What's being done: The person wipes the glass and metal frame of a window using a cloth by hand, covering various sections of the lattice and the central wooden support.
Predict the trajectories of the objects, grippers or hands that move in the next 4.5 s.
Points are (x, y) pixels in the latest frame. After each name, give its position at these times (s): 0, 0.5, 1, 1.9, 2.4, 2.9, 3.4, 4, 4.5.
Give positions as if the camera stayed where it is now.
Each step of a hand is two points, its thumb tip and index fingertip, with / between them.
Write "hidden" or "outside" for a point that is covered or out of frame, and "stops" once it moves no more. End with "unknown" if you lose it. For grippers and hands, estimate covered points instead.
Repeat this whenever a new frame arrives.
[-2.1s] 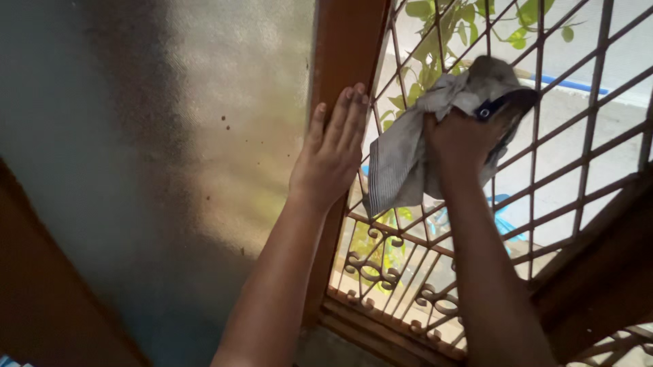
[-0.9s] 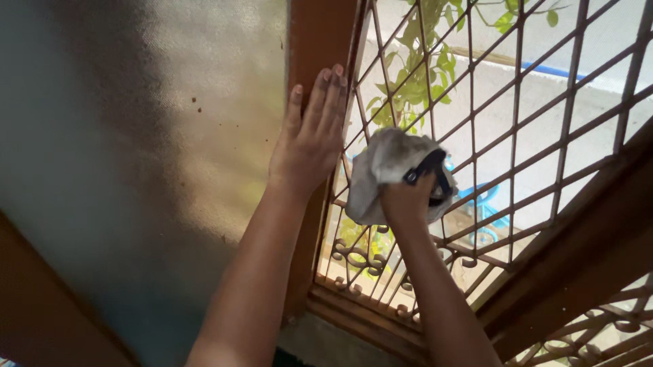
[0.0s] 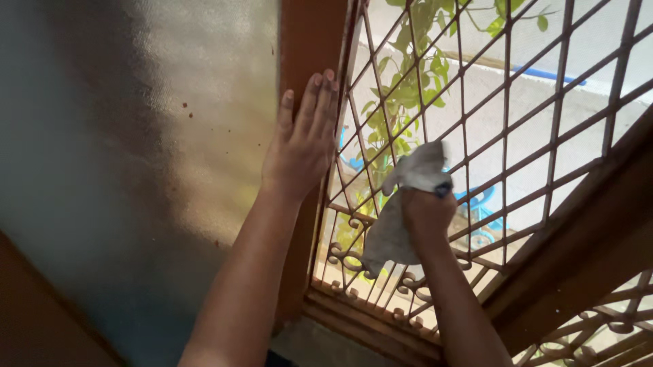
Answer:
grey striped cloth with dark trim: (410, 199) (410, 184) (378, 178) (350, 360) outside (448, 191) (441, 193) (481, 205) (491, 164)
left hand: (330, 123)/(329, 80) (336, 122)/(335, 80) (330, 119)/(329, 78) (331, 139)/(330, 111) (322, 135)/(321, 95) (321, 116)/(320, 81) (315, 118)/(315, 78) (308, 119)/(302, 76) (331, 123)/(311, 90)
right hand: (410, 177)/(418, 174) (421, 167)/(421, 167) (383, 162)/(387, 167) (389, 324)/(393, 327) (376, 366)/(378, 354) (450, 175)/(470, 173) (424, 156)/(442, 137) (485, 183)/(480, 158) (464, 133)/(479, 108)

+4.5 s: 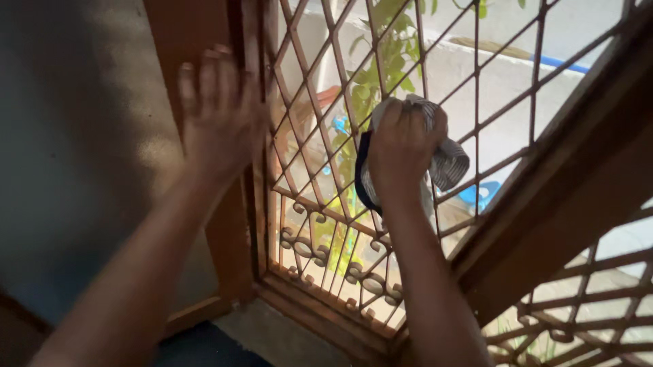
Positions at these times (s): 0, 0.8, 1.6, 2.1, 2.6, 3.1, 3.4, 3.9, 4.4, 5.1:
grey striped cloth with dark trim: (410, 151) (458, 115) (362, 183) (356, 199) (404, 210) (375, 231) (385, 202) (446, 179) (427, 217) (503, 187)
left hand: (263, 104)/(244, 71) (362, 130)/(349, 83) (354, 123)/(347, 85) (354, 127)/(346, 87) (354, 128)/(345, 87) (354, 126)/(346, 86) (352, 126)/(344, 86) (351, 124)/(345, 85) (353, 126)/(346, 86) (358, 128)/(347, 85)
right hand: (387, 120)/(399, 96) (437, 92)/(467, 54) (353, 163)/(368, 123) (357, 180)/(390, 150) (395, 198)/(416, 163) (410, 191)/(419, 183) (413, 170)/(423, 157) (415, 162)/(456, 144) (437, 220)/(446, 181) (502, 177)/(531, 125)

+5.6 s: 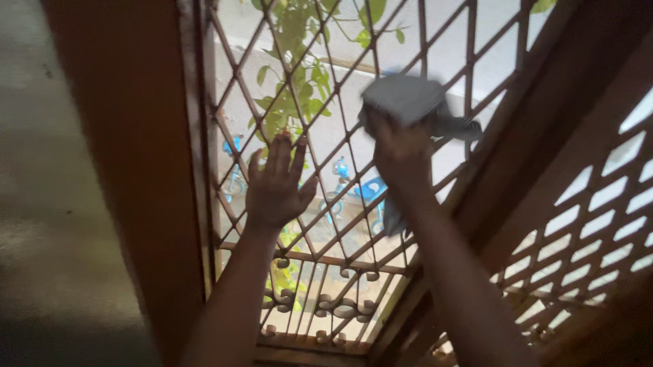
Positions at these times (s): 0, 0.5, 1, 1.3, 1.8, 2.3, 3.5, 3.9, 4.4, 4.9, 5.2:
grey striped cloth with dark trim: (410, 117) (377, 148) (264, 126) (283, 116) (274, 84) (272, 66) (286, 122) (296, 102) (291, 167) (246, 136) (243, 131)
left hand: (316, 176)/(301, 138) (313, 171)/(297, 132) (268, 120)/(220, 80) (287, 118)/(285, 70) (285, 84)/(275, 35) (237, 46)/(235, 2) (286, 137)/(286, 100) (309, 107)/(323, 76) (290, 195)/(304, 173) (237, 147)/(232, 102) (261, 154)/(262, 115)
right hand: (374, 126)/(362, 109) (346, 154)/(338, 121) (335, 94)/(345, 68) (310, 117)/(321, 69) (317, 105)/(323, 65) (322, 106)/(322, 66) (339, 99)/(353, 61) (334, 97)/(349, 65) (339, 108)/(347, 70) stops

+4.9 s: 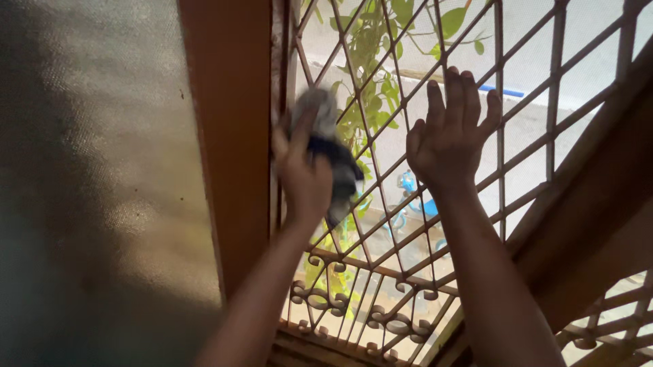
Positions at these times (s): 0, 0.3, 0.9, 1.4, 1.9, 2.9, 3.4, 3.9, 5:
grey striped cloth with dark trim: (324, 151) (321, 147) (339, 42) (356, 83) (370, 197) (504, 121) (570, 204) (496, 110) (485, 129)
left hand: (315, 161)/(315, 118) (336, 170)/(341, 130) (355, 40)/outside (378, 109)/(399, 92) (373, 210)/(399, 197) (375, 158)/(372, 120) (373, 161)/(369, 126) (372, 159)/(368, 125) (370, 156)/(367, 123)
right hand: (422, 121)/(435, 89) (421, 120)/(432, 87) (421, 122)/(431, 84) (425, 123)/(432, 89) (424, 129)/(437, 94) (471, 139)/(478, 90) (468, 140)/(475, 117) (480, 144)/(492, 100) (455, 145)/(471, 124)

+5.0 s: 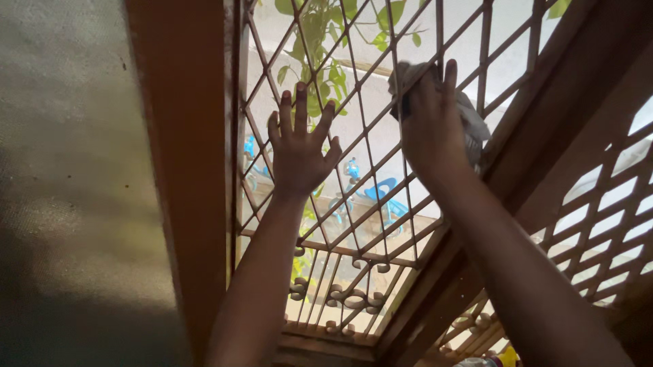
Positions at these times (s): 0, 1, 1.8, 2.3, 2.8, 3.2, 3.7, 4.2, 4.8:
grey striped cloth with dark trim: (441, 112) (413, 170) (454, 153) (554, 90) (600, 4) (597, 50) (512, 179) (523, 137) outside
right hand: (415, 127)/(428, 107) (412, 196)/(411, 162) (446, 163)/(457, 137) (505, 108)/(549, 74) (587, 3)/outside (543, 57)/(591, 26) (466, 200)/(495, 177) (511, 157)/(528, 124) outside

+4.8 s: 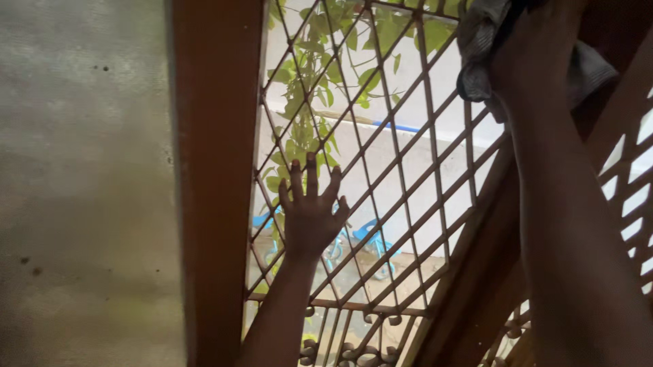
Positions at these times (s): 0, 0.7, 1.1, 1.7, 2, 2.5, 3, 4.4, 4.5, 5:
grey striped cloth with dark trim: (515, 56) (464, 51) (452, 50) (460, 58) (466, 63) (379, 220) hidden outside outside outside
left hand: (341, 195)/(336, 168) (340, 196)/(334, 169) (341, 195)/(334, 168) (332, 190)/(325, 164) (331, 190)/(325, 161) (316, 193)/(311, 162) (314, 198)/(312, 170) (298, 262)/(280, 241) (311, 285)/(296, 256) (323, 283)/(313, 255)
right hand: (509, 30)/(523, 4) (483, 25)/(488, 6) (454, 8)/(456, 7) unknown

